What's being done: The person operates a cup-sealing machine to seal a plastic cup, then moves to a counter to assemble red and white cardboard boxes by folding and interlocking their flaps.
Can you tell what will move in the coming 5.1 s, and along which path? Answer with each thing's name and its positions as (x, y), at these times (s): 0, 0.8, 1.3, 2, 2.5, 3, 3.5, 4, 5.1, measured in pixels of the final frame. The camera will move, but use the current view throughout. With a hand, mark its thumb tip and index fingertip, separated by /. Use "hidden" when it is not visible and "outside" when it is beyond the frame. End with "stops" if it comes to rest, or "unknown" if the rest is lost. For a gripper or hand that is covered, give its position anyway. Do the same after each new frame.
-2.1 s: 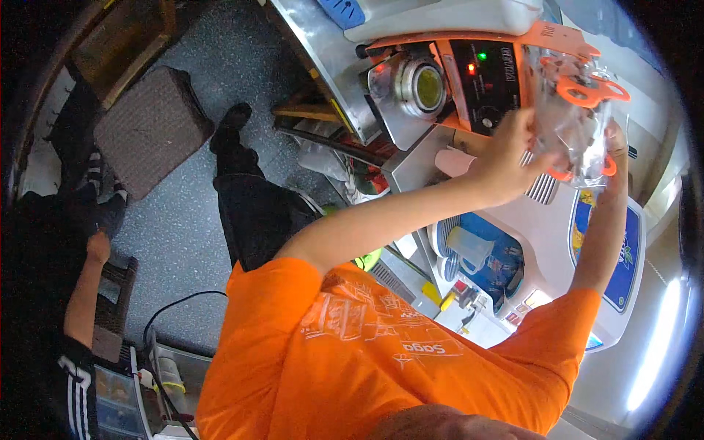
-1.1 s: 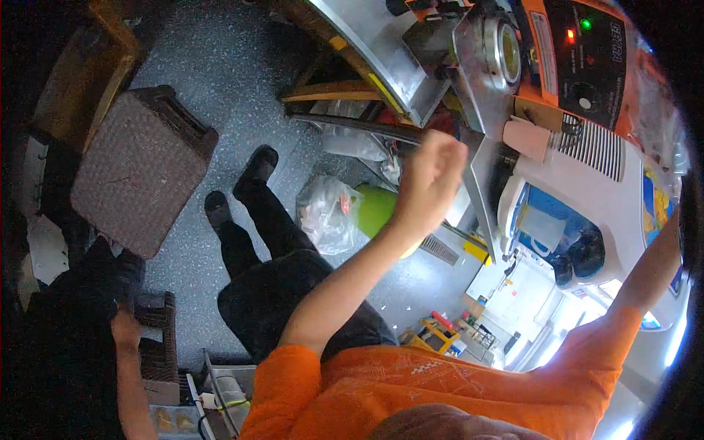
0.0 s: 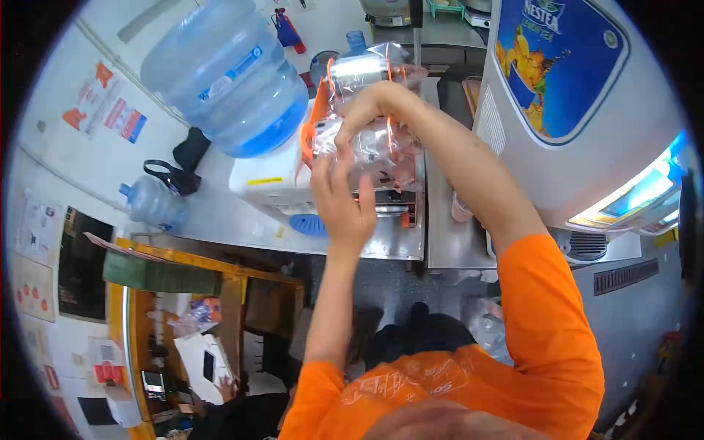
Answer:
metal sealer lever with black grip: (417, 22) (411, 88) (427, 223) (429, 229) (434, 227) (429, 229) (427, 230) (442, 222) (428, 234)
left hand: (370, 193)/(355, 179) (365, 137)/(353, 123) (375, 133)/(360, 119) (371, 132)/(356, 119) (388, 129)/(368, 120) (388, 128)/(368, 120) (386, 128)/(367, 119) (388, 131)/(370, 117) (373, 132)/(360, 120)
right hand: (344, 154)/(350, 137) (429, 42)/(418, 74) (432, 271)/(435, 272) (440, 248)/(436, 232) (460, 234)/(454, 235) (450, 232)/(456, 237) (455, 230)/(456, 236) (464, 230)/(460, 228) (438, 250)/(431, 250)

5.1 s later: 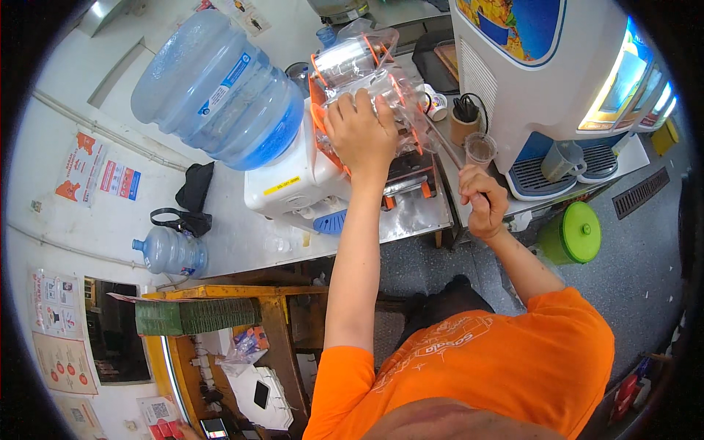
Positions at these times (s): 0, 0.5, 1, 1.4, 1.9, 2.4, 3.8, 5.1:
plastic cup of green drink: hidden hidden hidden hidden (403, 193) (405, 198) (360, 263) (367, 416)
metal sliding cup tray of the sealer: hidden hidden (406, 185) (400, 190) (404, 211) (411, 218) (408, 189) hidden
metal sealer lever with black grip: (462, 170) (396, 21) outside outside outside outside hidden hidden
left hand: (380, 100)/(365, 94) (373, 104)/(358, 100) (392, 143)/(366, 92) (379, 138)/(358, 93) (376, 131)/(361, 87) (422, 222)/(410, 204) (377, 278)/(293, 263) (554, 368)/(561, 363)
right hand: (473, 190)/(467, 192) outside (437, 168)/(435, 169) (406, 191)/(407, 193) (415, 237)/(415, 240) (429, 233)/(421, 231) (408, 207)/(401, 207) (384, 416)/(365, 413)

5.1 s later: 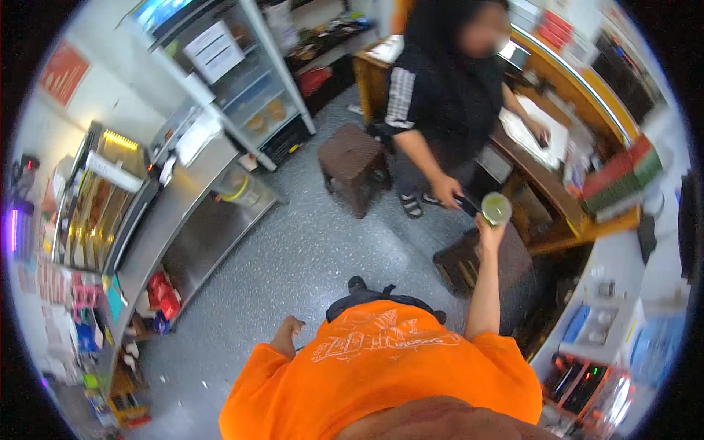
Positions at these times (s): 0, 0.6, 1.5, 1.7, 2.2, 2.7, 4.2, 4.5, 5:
plastic cup of green drink: (496, 209) (465, 200) hidden hidden (493, 47) (493, 47) (493, 47) (493, 47) hidden
brown woven plastic stool: (353, 162) (353, 162) (353, 162) (353, 162) (353, 162) (384, 145) hidden hidden hidden
red and white cardboard box: hidden hidden (402, 52) (402, 52) (402, 52) (405, 53) (375, 103) (380, 104) (382, 105)
left hand: (307, 321)/(300, 327) (325, 245)/(322, 242) (311, 154)/(315, 156) (325, 153)/(326, 159) (342, 128)/(342, 131) (387, 71)/(399, 65) (384, 114)/(387, 116) (391, 113)/(392, 114) (398, 124)/(397, 128)
right hand: (479, 215)/(494, 207) (454, 213)/(465, 207) (336, 180)/(334, 188) (356, 182)/(356, 188) (385, 172)/(384, 178) (386, 141)/(391, 142) (396, 123)/(401, 124) (401, 124)/(405, 124) (394, 124)/(397, 127)

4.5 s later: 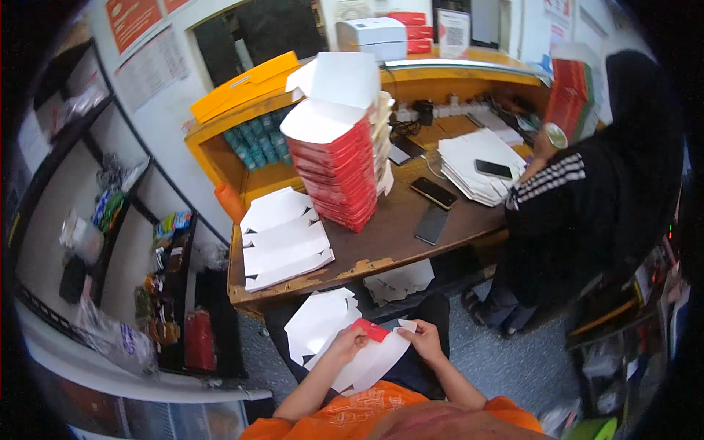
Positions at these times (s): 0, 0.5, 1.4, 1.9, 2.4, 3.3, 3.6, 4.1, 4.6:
red and white cardboard box: (347, 339) (352, 338) (370, 325) (370, 322) (395, 301) (375, 312) (376, 304) (373, 305) (379, 311)
left hand: (363, 329)/(365, 327) (387, 331)/(392, 335) (371, 345)/(375, 339) (381, 324)/(371, 314) (406, 331)/(391, 296) (377, 334)/(373, 310) (370, 312)/(353, 296) (350, 309)/(343, 301) (371, 318)/(369, 331)
right hand: (400, 331)/(401, 325) (398, 343)/(402, 340) (424, 306)/(413, 309) (393, 324)/(392, 320) (406, 306)/(404, 307) (377, 309)/(378, 311) (385, 297)/(385, 301) (398, 302)/(399, 303) (393, 295)/(387, 299)

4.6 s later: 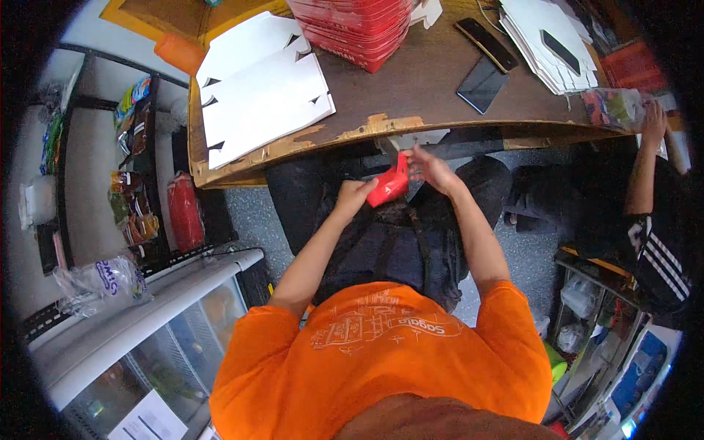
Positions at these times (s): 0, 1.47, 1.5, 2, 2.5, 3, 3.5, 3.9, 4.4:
red and white cardboard box: (389, 176) (373, 189) (373, 188) (370, 189) (376, 168) (383, 161) (390, 163) (379, 184) (388, 197)
left hand: (377, 182)/(372, 196) (368, 182)/(359, 203) (369, 183)/(359, 203) (368, 182)/(365, 198) (358, 168)/(354, 172) (349, 165)/(354, 164) (360, 165)/(364, 161) (354, 169)/(353, 172) (375, 178)/(369, 181)
right hand: (409, 157)/(400, 159) (381, 189)/(375, 182) (381, 191)/(375, 184) (376, 190)/(372, 186) (400, 172)/(388, 163) (415, 159)/(403, 154) (420, 163)/(407, 155) (395, 174)/(391, 159) (404, 175)/(404, 150)

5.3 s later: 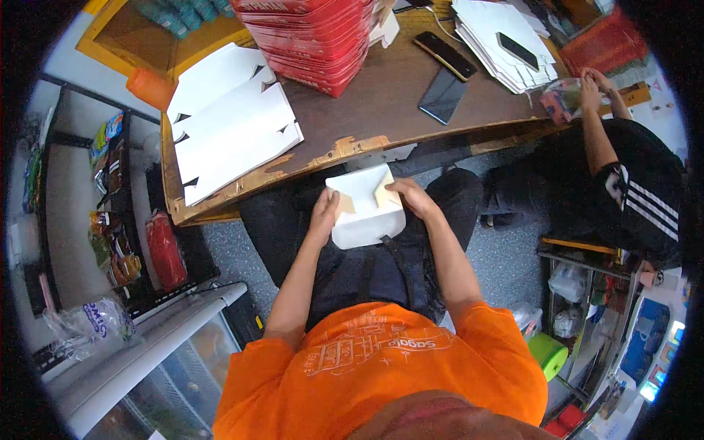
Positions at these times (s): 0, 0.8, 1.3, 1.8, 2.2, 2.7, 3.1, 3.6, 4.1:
red and white cardboard box: (364, 206) (366, 215) (370, 219) (368, 218) (370, 227) (368, 233) (370, 206) (373, 197) (352, 188)
left hand: (337, 194)/(340, 189) (337, 200)/(340, 190) (347, 205)/(352, 196) (344, 202)/(350, 199) (346, 203)/(353, 206) (356, 212)/(357, 211) (331, 187)/(346, 197) (337, 194)/(336, 192) (322, 192)/(326, 200)
right hand: (387, 178)/(380, 188) (382, 188)/(373, 185) (382, 195)/(371, 193) (380, 193)/(373, 193) (374, 194)/(373, 199) (374, 205)/(368, 193) (385, 180)/(386, 168) (397, 170)/(397, 165) (389, 174)/(389, 170)

